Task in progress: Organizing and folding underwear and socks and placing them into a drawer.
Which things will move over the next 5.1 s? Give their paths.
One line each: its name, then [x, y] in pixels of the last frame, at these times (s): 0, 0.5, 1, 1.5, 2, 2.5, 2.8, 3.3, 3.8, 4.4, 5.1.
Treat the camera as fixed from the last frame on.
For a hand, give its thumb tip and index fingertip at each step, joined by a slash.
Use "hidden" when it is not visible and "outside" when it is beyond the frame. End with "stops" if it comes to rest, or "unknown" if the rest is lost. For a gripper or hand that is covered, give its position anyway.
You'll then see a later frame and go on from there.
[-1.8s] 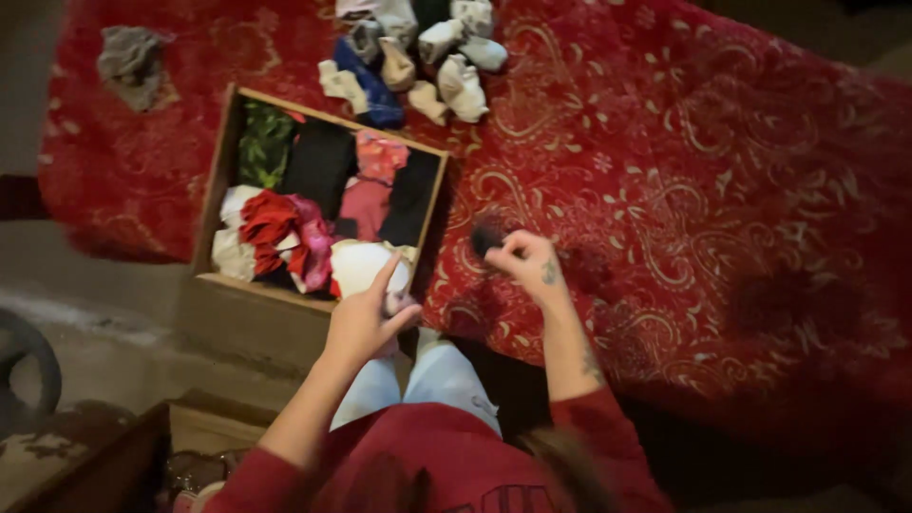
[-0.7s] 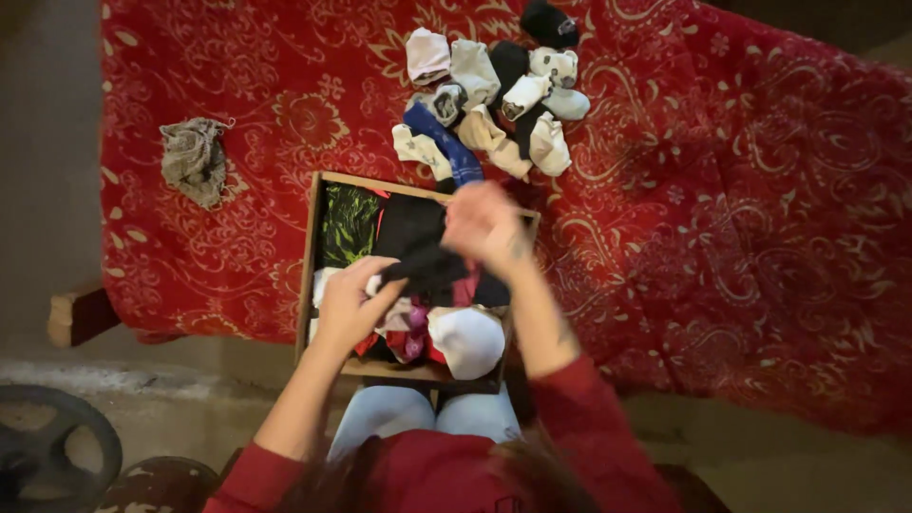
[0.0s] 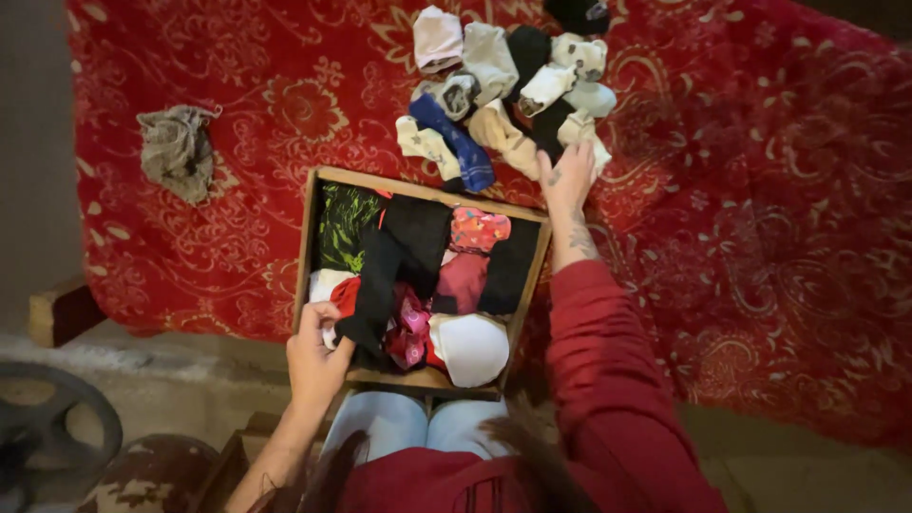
long black sock: [373, 292] [337, 335] [334, 362] [532, 390] [582, 297] [582, 297] [582, 297] [582, 297] [582, 297] [582, 297] [556, 286]
small pale lilac sock: [329, 333] [293, 373] [287, 411] [521, 479] [517, 394] [537, 397] [539, 411] [537, 404] [590, 398] [578, 419] [502, 416]
blue sock: [453, 141] [453, 141] [436, 144] [691, 305] [620, 310] [628, 289] [677, 318] [668, 350] [614, 351] [591, 390] [484, 371]
white sock with grey marks: [426, 147] [426, 147] [421, 172] [655, 316] [595, 318] [603, 317] [603, 327] [602, 347] [601, 370] [587, 410] hidden
left hand: [348, 328]/[335, 318] [307, 365]/[301, 361] [304, 396]/[297, 393] [515, 427]/[527, 418] [510, 380]/[512, 369] [519, 420]/[518, 404] [534, 413]/[524, 394] [538, 410]/[536, 414] [591, 425]/[584, 417] [559, 397]/[569, 399] [479, 400]/[488, 396]
right hand: [542, 151]/[570, 146] [493, 195]/[503, 186] [449, 190]/[448, 181] [652, 357]/[652, 342] [615, 351]/[617, 349] [610, 318]/[640, 312] [680, 352]/[691, 342] [626, 349]/[658, 343] [634, 400]/[641, 391] [612, 424]/[593, 402] [501, 286]/[510, 283]

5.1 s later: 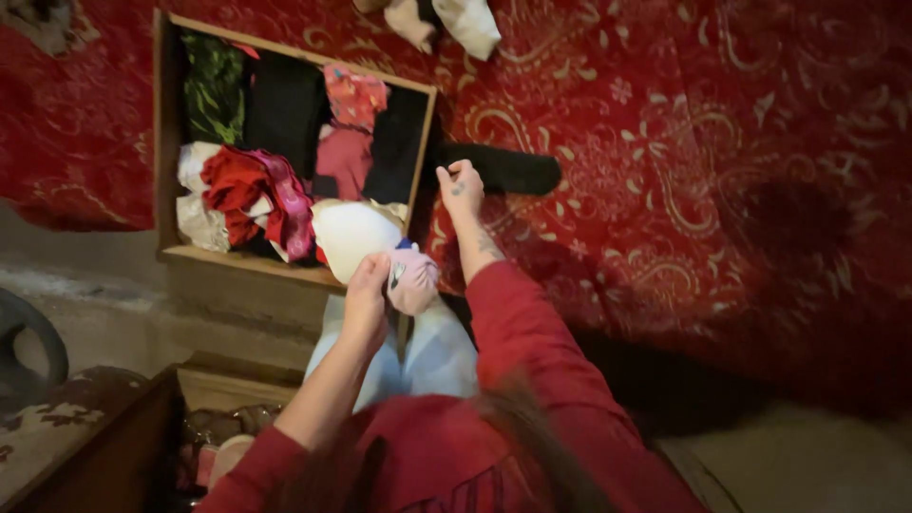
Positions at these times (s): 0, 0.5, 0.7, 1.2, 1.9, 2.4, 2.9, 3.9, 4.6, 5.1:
long black sock: [499, 168] [497, 190] [489, 251] [506, 260] [505, 289] [514, 325] [489, 331] [316, 279] [312, 237] [336, 241]
small pale lilac sock: [412, 281] [414, 262] [449, 273] [447, 278] [465, 246] [517, 280] hidden hidden hidden hidden
blue sock: [406, 247] [415, 223] [467, 231] [458, 232] [436, 235] [514, 263] hidden hidden hidden hidden
left hand: [385, 259]/[398, 257] [386, 235]/[404, 232] [428, 236]/[445, 238] [423, 242]/[436, 243] [483, 274]/[479, 268] [478, 290]/[518, 280] [469, 293]/[473, 305] [320, 280]/[297, 255] [320, 264]/[322, 243] [340, 242]/[349, 220]
right hand: [440, 169]/[452, 169] [494, 208]/[491, 197] [497, 260]/[486, 237] [526, 256]/[516, 233] [533, 280]/[518, 259] [547, 282]/[556, 278] [539, 292]/[505, 278] [361, 268]/[347, 263] [413, 293]/[408, 294] [391, 315]/[397, 310]

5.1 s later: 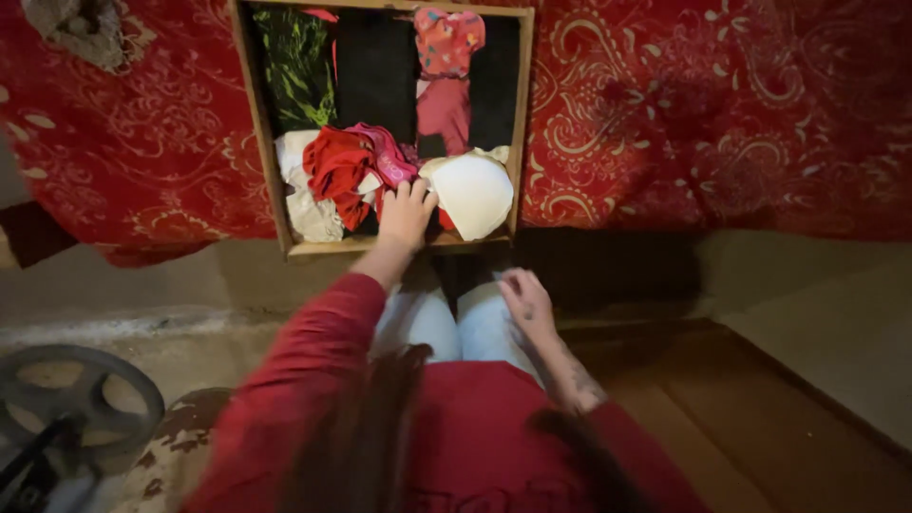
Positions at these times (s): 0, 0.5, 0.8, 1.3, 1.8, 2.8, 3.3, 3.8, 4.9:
long black sock: [425, 222] [412, 199] stops
pale beige sock roll: outside outside outside outside outside [447, 167] [343, 224] [295, 229] [303, 191]
cream sock roll: outside outside outside outside outside [494, 123] [380, 197] [352, 214] hidden
black sock roll: outside outside outside outside outside [459, 121] [336, 177] [327, 174] [292, 124]
white spotted sock roll: outside outside outside outside outside outside outside [377, 130] [345, 68]
light blue sock roll: outside outside outside outside outside outside outside [408, 157] [301, 78]
white sock roll: outside outside outside outside outside outside outside [367, 178] [353, 140]
left hand: [427, 222]/[432, 197] [408, 226]/[378, 164] [418, 222]/[385, 155] [443, 205]/[396, 142] [494, 142]/[462, 108] [435, 127]/[439, 113] [314, 193]/[324, 186] [338, 199]/[283, 184] [324, 139]/[287, 132]
right hand: [503, 282]/[506, 276] [461, 219]/[430, 174] [458, 213]/[431, 180] [488, 33]/outside outside outside outside [406, 183]/[400, 151] [353, 91]/[371, 55]

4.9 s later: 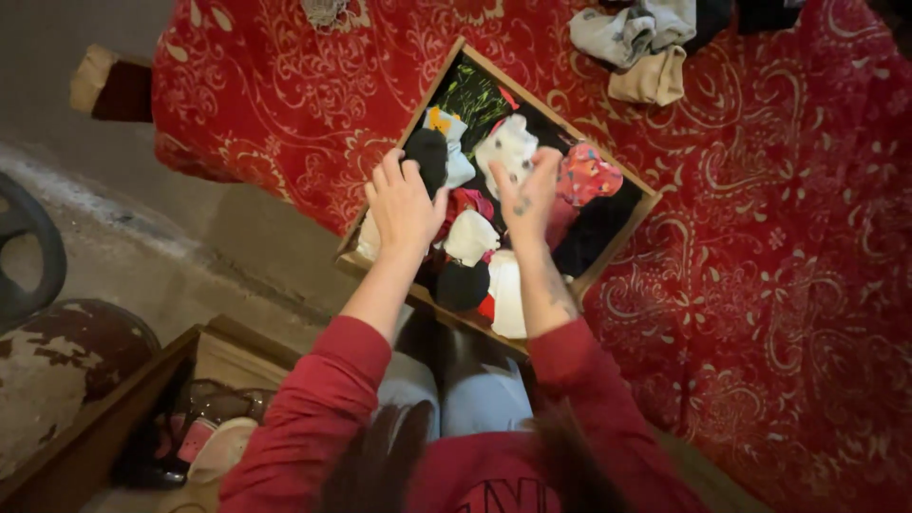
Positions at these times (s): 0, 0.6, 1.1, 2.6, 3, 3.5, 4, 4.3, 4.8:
black sock roll: [426, 158] [422, 154] [427, 130] stops
white spotted sock roll: [506, 151] [492, 130] [500, 98] stops
tan sock roll: [648, 78] [648, 78] [648, 78] [619, 237] [524, 241] [524, 251] [420, 206] [437, 200] [467, 161]
pale pink sock roll: outside outside outside [499, 152] [495, 161] stops
two-tone grey sock roll: [610, 36] [610, 36] [610, 36] [510, 196] [466, 250] [422, 234] [396, 221] hidden hidden
light grey sock roll: [670, 20] [670, 20] [670, 20] [647, 181] [538, 210] [565, 214] [460, 205] [522, 208] [535, 220]
black sock roll with logo: [770, 13] [770, 13] [770, 13] [593, 137] [523, 171] [534, 172] stops
plain black sock roll: [711, 20] [711, 20] [711, 20] [610, 165] hidden hidden hidden hidden hidden
left hand: [443, 187]/[418, 162] [443, 214]/[430, 173] [580, 155]/[591, 122] [501, 198]/[513, 175] [470, 247]/[477, 229] [405, 226]/[392, 214] [419, 249]/[409, 234] [444, 234]/[449, 207] [470, 200]/[483, 167]
right hand: [493, 167]/[529, 152] [503, 140]/[513, 98] [649, 68]/outside [623, 214]/[626, 189] [524, 222]/[518, 200] [543, 238]/[559, 226] [446, 226]/[461, 212] [502, 216]/[513, 216] [505, 231]/[517, 221]

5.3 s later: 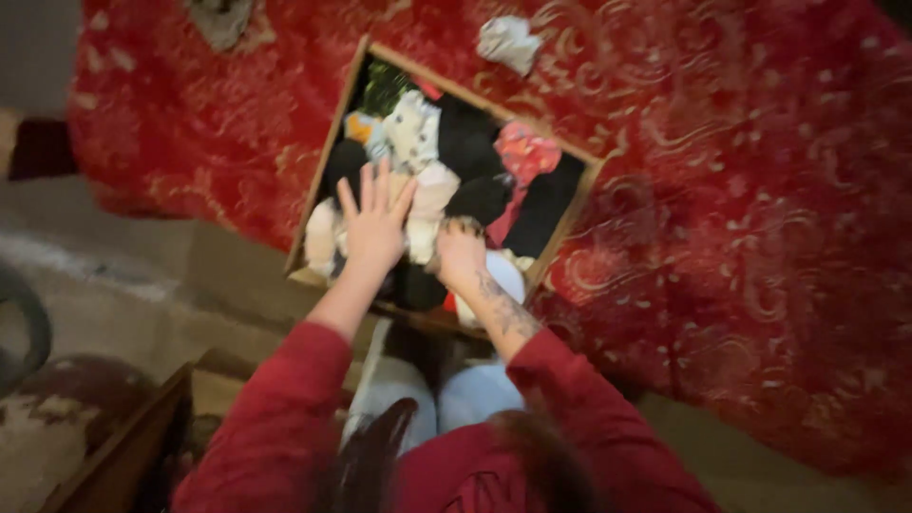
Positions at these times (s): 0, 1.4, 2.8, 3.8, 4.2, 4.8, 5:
wooden drawer: [439, 192] [439, 192] [439, 192] [439, 192] [439, 192] [460, 221] [461, 231]
white spotted sock roll: [413, 130] [413, 130] [388, 119] [416, 131] stops
tan sock roll: [395, 191] [393, 212] stops
light grey sock roll: [459, 231] [470, 250] stops
off-white sock roll: [509, 44] [509, 208] [506, 244] stops
left hand: [398, 219]/[413, 183] [471, 205]/[470, 203] [448, 134]/[445, 109] [403, 317]/[391, 284] [426, 344]/[426, 313] [362, 325]/[339, 329] [368, 330]/[375, 331]
right hand: [441, 254]/[447, 235] [517, 206]/[518, 189] [507, 190]/[518, 139] [469, 307]/[473, 288] [485, 332]/[499, 330] [467, 334]/[464, 328] [474, 347]/[469, 343]

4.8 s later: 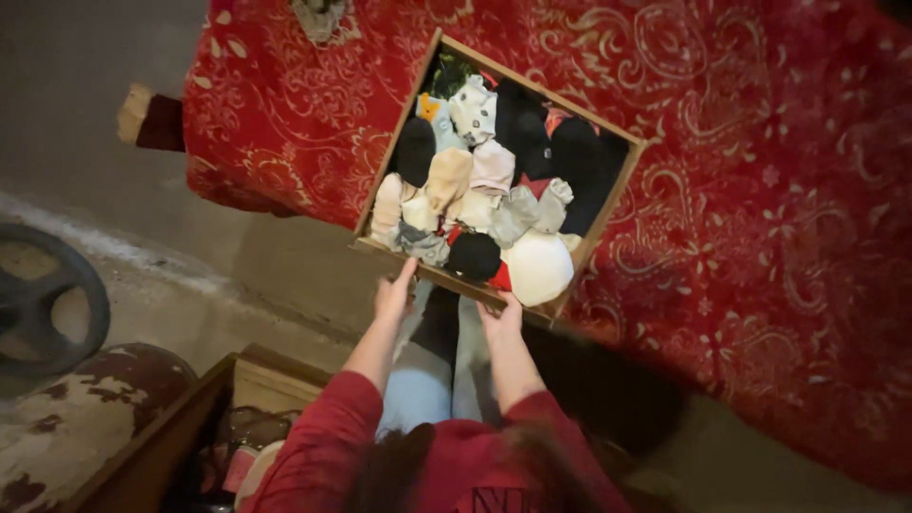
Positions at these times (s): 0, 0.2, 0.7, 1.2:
wooden drawer: [496, 182] [496, 191] [487, 211] [404, 221]
left hand: [410, 261]/[386, 270] [416, 264]/[418, 275] [425, 302]/[423, 305] [397, 359]/[404, 352]
right hand: [501, 289]/[498, 285] [509, 298]/[504, 295] [535, 302]/[534, 296] [498, 281]/[492, 276]

